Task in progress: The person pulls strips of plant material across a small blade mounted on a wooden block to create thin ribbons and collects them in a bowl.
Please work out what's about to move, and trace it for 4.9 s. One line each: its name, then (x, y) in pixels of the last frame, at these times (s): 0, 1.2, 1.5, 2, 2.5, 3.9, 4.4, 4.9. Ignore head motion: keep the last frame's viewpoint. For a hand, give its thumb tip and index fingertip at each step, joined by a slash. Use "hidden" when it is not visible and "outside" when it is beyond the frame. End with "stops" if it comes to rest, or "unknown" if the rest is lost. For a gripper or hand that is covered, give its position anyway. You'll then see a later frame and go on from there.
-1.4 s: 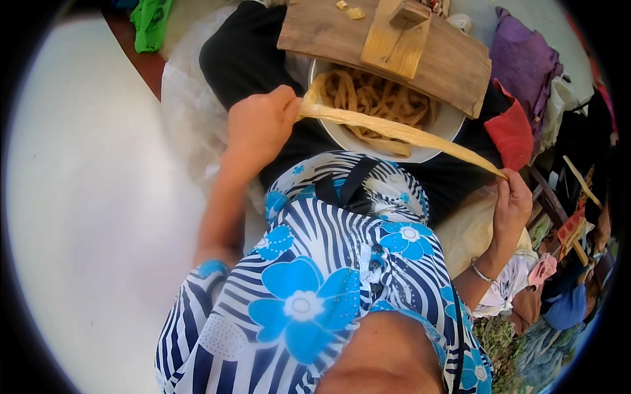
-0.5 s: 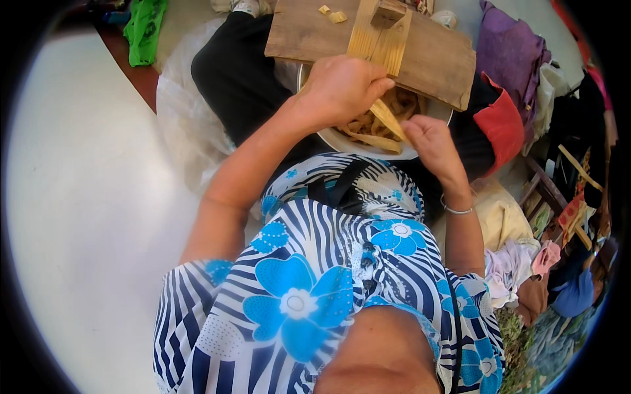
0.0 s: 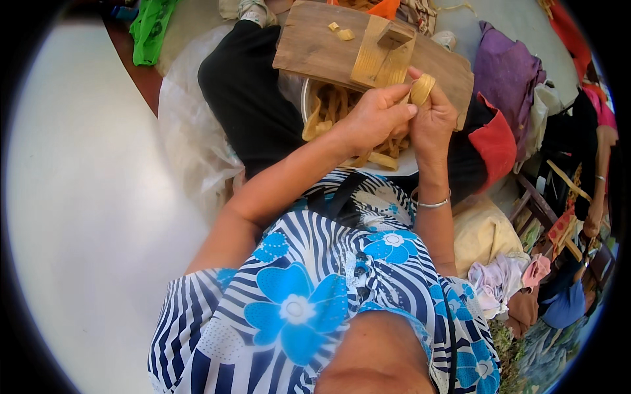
long tan strip: (418, 93) (403, 109) (399, 110) (398, 103) (388, 68) (403, 115) (401, 96) (394, 120)
left hand: (417, 106)/(425, 110) (384, 110)/(382, 117) (384, 109)/(383, 101) (397, 104)/(394, 106) (370, 63)/(371, 65) (409, 91)/(406, 103) (400, 116)/(399, 122) (381, 122)/(389, 113)
right hand: (414, 86)/(410, 70) (418, 103)/(417, 96) (422, 99)/(414, 85) (403, 108)/(397, 104) (410, 75)/(405, 74) (420, 128)/(391, 131) (410, 93)/(408, 82) (396, 111)/(375, 113)

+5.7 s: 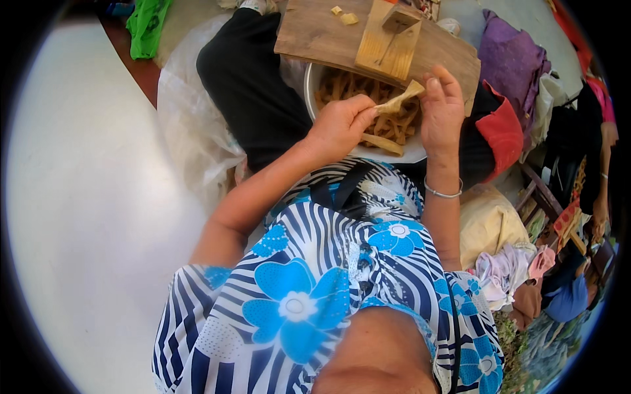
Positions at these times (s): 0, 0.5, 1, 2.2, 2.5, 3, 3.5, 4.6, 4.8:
long tan strip: (394, 102) (400, 92) (390, 59) (429, 88) (431, 115) (405, 123) (412, 102) (389, 48) (357, 36)
left hand: (376, 112)/(374, 118) (384, 93)/(393, 85) (368, 53)/(371, 57) (416, 103)/(428, 96) (422, 136)/(434, 122) (399, 127)/(410, 109) (391, 99)/(389, 110) (370, 38)/(371, 39) (352, 33)/(352, 36)
right hand: (430, 79)/(428, 69) (406, 94)/(396, 88) (417, 69)/(411, 65) (422, 93)/(414, 79) (427, 110)/(425, 97) (404, 120)/(390, 119) (422, 97)/(420, 93) (413, 54)/(409, 53) (417, 70)/(417, 62)

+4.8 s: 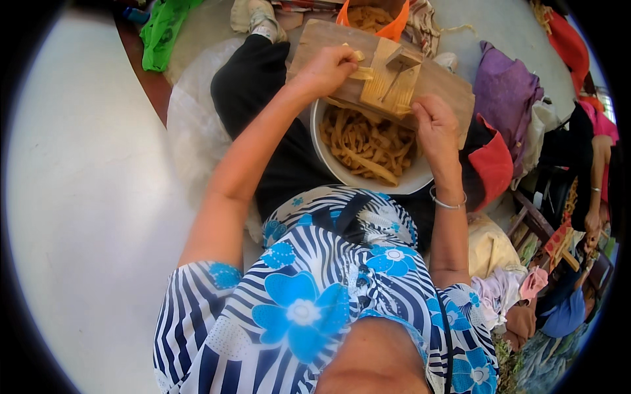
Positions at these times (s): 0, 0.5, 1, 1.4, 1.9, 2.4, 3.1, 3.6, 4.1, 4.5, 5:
long tan strip: (362, 73) (379, 132) (417, 116) (403, 134) (403, 127) (387, 133) (394, 90) (367, 79) (387, 134) (422, 93) (401, 127)
left hand: (358, 69)/(358, 72) (389, 108)/(383, 114) (415, 134)/(419, 122) (382, 138)/(392, 129) (400, 135)/(400, 121) (369, 140)/(369, 138) (379, 86)/(381, 91) (364, 74)/(361, 73) (389, 110)/(384, 117) (419, 111)/(428, 106) (385, 130)/(388, 129)
right hand: (416, 107)/(416, 99) (391, 136)/(390, 140) (417, 115)/(413, 100) (400, 133)/(400, 139) (399, 129)/(394, 125) (413, 128)/(412, 122) (415, 94)/(411, 97) (414, 103)/(416, 101) (398, 128)/(396, 137) (422, 89)/(410, 76) (404, 124)/(401, 125)

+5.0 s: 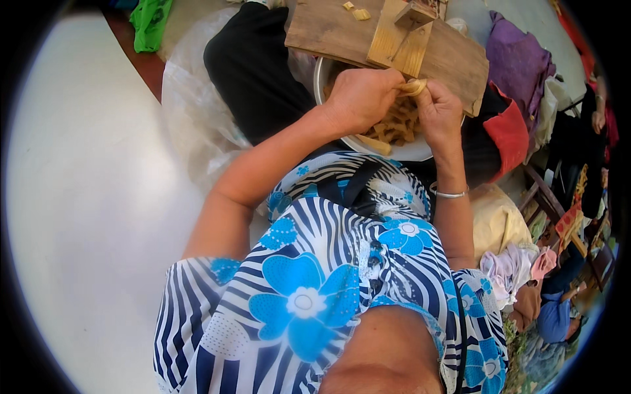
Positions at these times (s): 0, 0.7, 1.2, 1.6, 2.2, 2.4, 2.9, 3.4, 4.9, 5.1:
long tan strip: (412, 89) (415, 80) (404, 85) (409, 72) (395, 46) (373, 38) (394, 98) (420, 62) (398, 97) (407, 87)
left hand: (396, 91)/(398, 91) (408, 86)/(402, 82) (380, 95)/(377, 91) (391, 67)/(392, 68) (381, 38)/(379, 35) (361, 37)/(357, 35) (401, 71)/(390, 78) (421, 84)/(424, 80) (399, 106)/(404, 90) (405, 92)/(407, 81)
right hand: (415, 85)/(412, 87) (414, 87)/(411, 83) (442, 77)/(449, 56) (425, 71)/(418, 68) (417, 58)/(416, 52) (421, 84)/(421, 76) (399, 98)/(401, 109) (419, 64)/(418, 47) (396, 99)/(389, 92) (404, 96)/(399, 91)

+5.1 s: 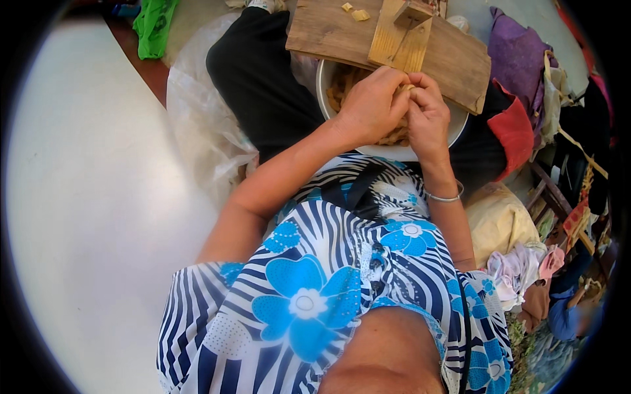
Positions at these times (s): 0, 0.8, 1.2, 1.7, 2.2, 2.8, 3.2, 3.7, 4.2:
long tan strip: (406, 89) (408, 94) (411, 93) (407, 71) (402, 47) (389, 52) (381, 117) hidden hidden
left hand: (404, 94)/(406, 82) (394, 96)/(394, 89) (387, 92)/(386, 86) (387, 69)/(386, 71) (385, 42)/(385, 45) (391, 68)/(395, 71) (387, 130)/(384, 128) (398, 148)/(395, 144) (392, 110)/(405, 99)
right hand: (404, 98)/(399, 92) (416, 94)/(407, 90) (429, 95)/(419, 82) (432, 68)/(423, 66) (426, 54)/(421, 56) (411, 97)/(403, 94) (394, 136)/(399, 138) (392, 99)/(394, 90) (406, 110)/(397, 118)

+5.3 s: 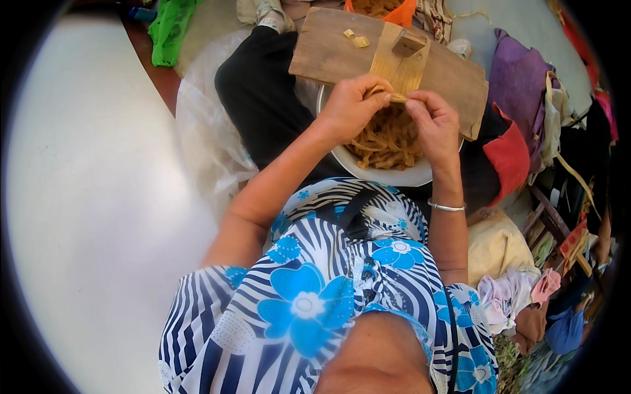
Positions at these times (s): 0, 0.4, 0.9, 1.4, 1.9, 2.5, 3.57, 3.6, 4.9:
long tan strip: (397, 98) (403, 84) (435, 106) (368, 116) hidden hidden (438, 214) (452, 222) (428, 112)
left hand: (389, 99)/(391, 93) (392, 79)/(392, 78) (367, 71)/(367, 70) outside (421, 159)/(427, 148) (423, 149)/(427, 116) (447, 157)/(439, 165) (453, 160)/(448, 168) (421, 117)/(415, 111)
right hand: (410, 102)/(406, 100) (418, 88)/(415, 85) (441, 99)/(430, 91) (406, 133)/(408, 114) (407, 121)/(414, 110) (413, 127)/(413, 112) (426, 202)/(425, 199) (442, 220)/(428, 209) (424, 120)/(420, 117)

